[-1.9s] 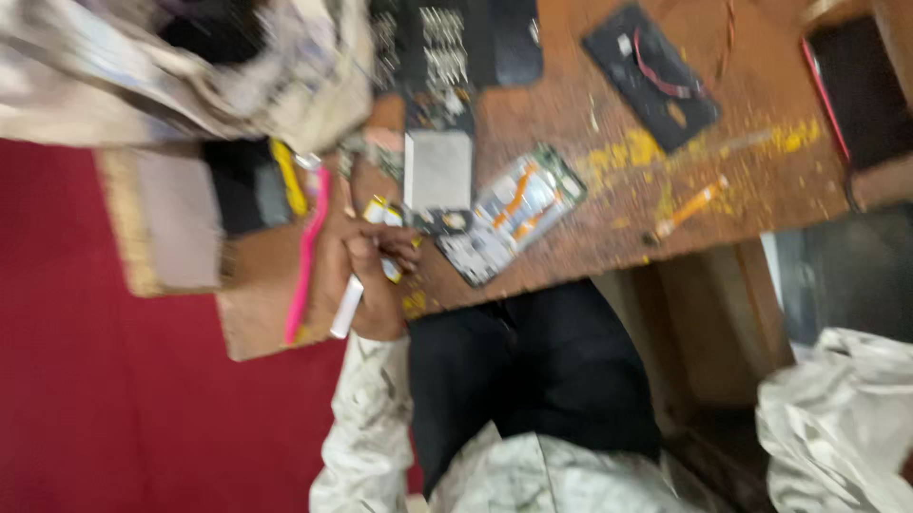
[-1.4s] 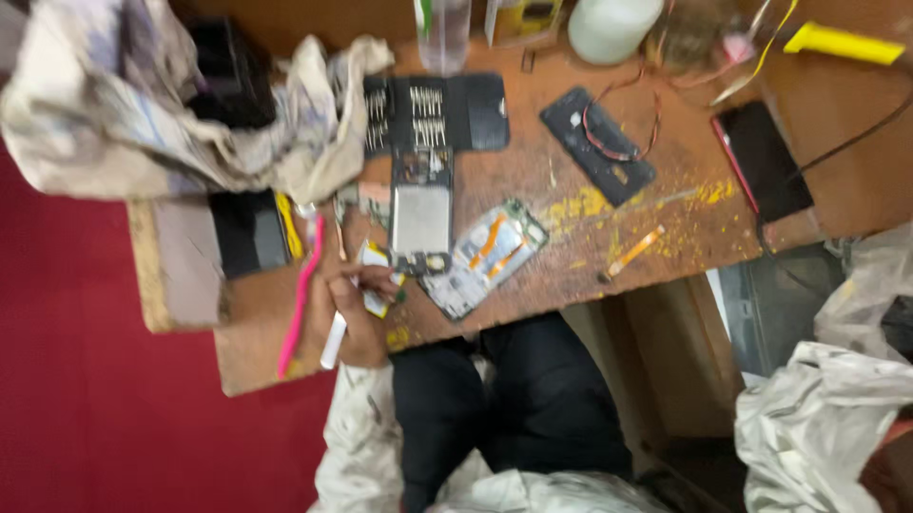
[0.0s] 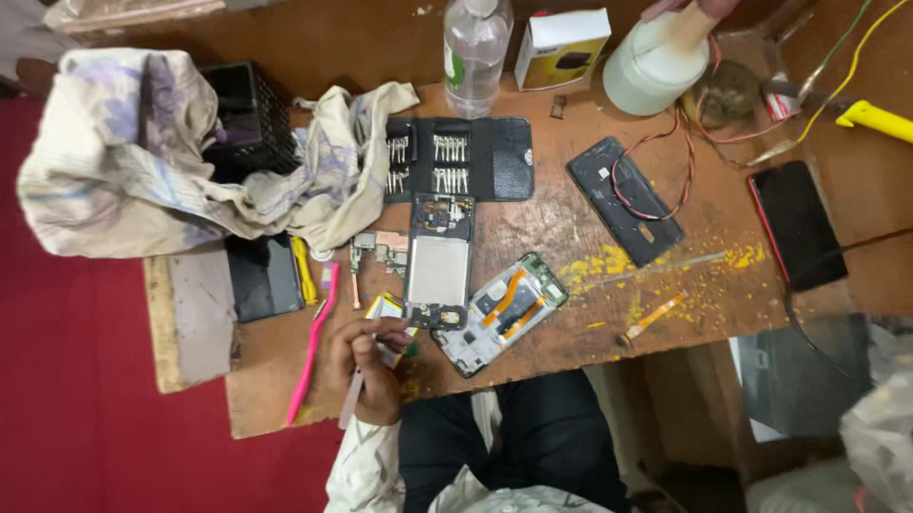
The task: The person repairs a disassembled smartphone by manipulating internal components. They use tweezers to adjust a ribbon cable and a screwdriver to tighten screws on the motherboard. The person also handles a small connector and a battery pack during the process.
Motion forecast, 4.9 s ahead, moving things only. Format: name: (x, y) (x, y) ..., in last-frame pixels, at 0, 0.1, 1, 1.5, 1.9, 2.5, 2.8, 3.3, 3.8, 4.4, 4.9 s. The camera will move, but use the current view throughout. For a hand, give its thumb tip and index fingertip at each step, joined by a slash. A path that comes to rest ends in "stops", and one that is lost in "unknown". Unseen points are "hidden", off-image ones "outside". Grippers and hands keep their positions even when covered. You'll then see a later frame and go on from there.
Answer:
metal tweezers: (355, 385) (337, 389) (390, 420) (412, 401) (425, 353) (380, 376) (366, 386) (334, 333) (300, 377) (445, 497) (428, 497)
phone chassis with orange ribbon cables: (499, 313) (499, 313) (438, 320) (454, 342) (457, 343) (462, 345) (454, 316) (381, 302) (411, 285) (435, 315) (415, 335)
black phone midframe with silver plate: (438, 262) (438, 262) (438, 262) (438, 262) (409, 263) (349, 281) stops
left hand: (360, 343)/(375, 326) (339, 347)/(352, 330) (413, 376)/(412, 362) (436, 393)/(434, 375) (431, 350)/(441, 325) (386, 370)/(391, 340) (399, 372)/(379, 331) (369, 296)/(378, 275) (306, 357)/(325, 320) (472, 510)/(441, 476) (457, 510)/(433, 482)
right hand: (577, 422)/(619, 340) (579, 412)/(620, 328) (497, 344)/(465, 265) (523, 370)/(507, 296) (531, 372)/(519, 301) (522, 371)/(507, 304) (494, 376)/(512, 288) (490, 352)/(472, 287) (548, 321)/(482, 294) (663, 403)/(496, 340) (625, 408)/(518, 340)

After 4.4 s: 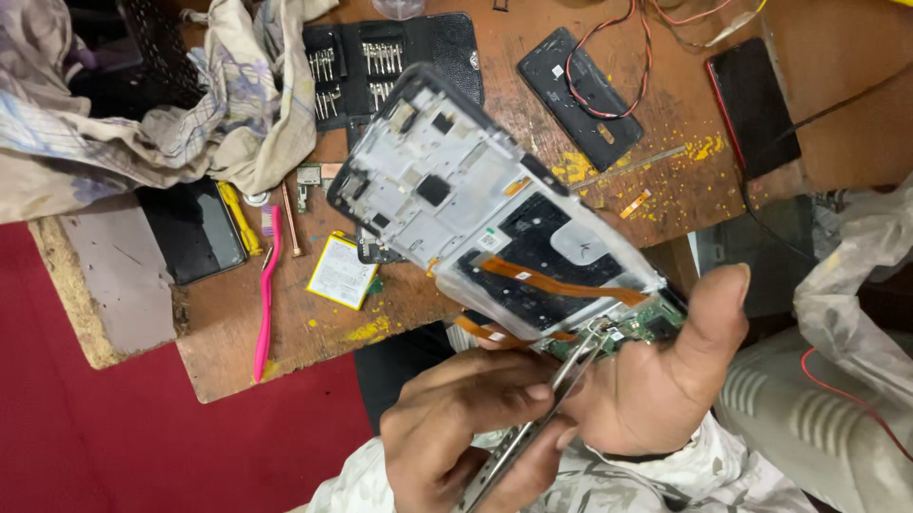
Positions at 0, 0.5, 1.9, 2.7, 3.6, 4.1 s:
metal tweezers: (535, 418) (517, 422) (545, 435) (562, 431) (557, 432) (568, 409)
phone chassis with orange ribbon cables: (502, 221) (488, 247) (567, 220) (589, 209) (565, 222) (559, 207)
left hand: (564, 424)/(528, 398) (550, 427)/(523, 406) (576, 455)/(534, 422) (593, 465)/(534, 440) (576, 430)/(544, 431) (575, 408)/(535, 438)
right hand: (751, 278)/(549, 246) (718, 289)/(578, 240) (751, 317)/(608, 253) (809, 353)/(641, 263) (784, 347)/(658, 245) (729, 330)/(589, 262)

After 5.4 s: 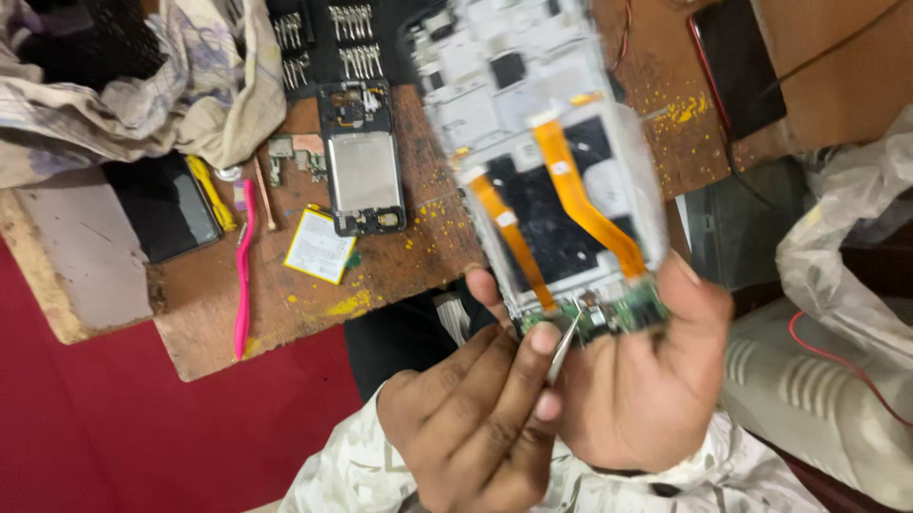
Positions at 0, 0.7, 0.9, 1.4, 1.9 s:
metal tweezers: (556, 365) (558, 393) (565, 391) (558, 395) (552, 375)
phone chassis with orange ribbon cables: (539, 157) (591, 168) (593, 178) (578, 190) (577, 172)
left hand: (550, 386)/(529, 395) (556, 411)/(529, 410) (557, 408)/(529, 411) (557, 405)/(525, 416) (536, 381)/(501, 396)
right hand: (689, 258)/(554, 218) (686, 338)/(592, 273) (623, 372)/(555, 317) (566, 357)/(585, 332) (753, 319)/(566, 255)

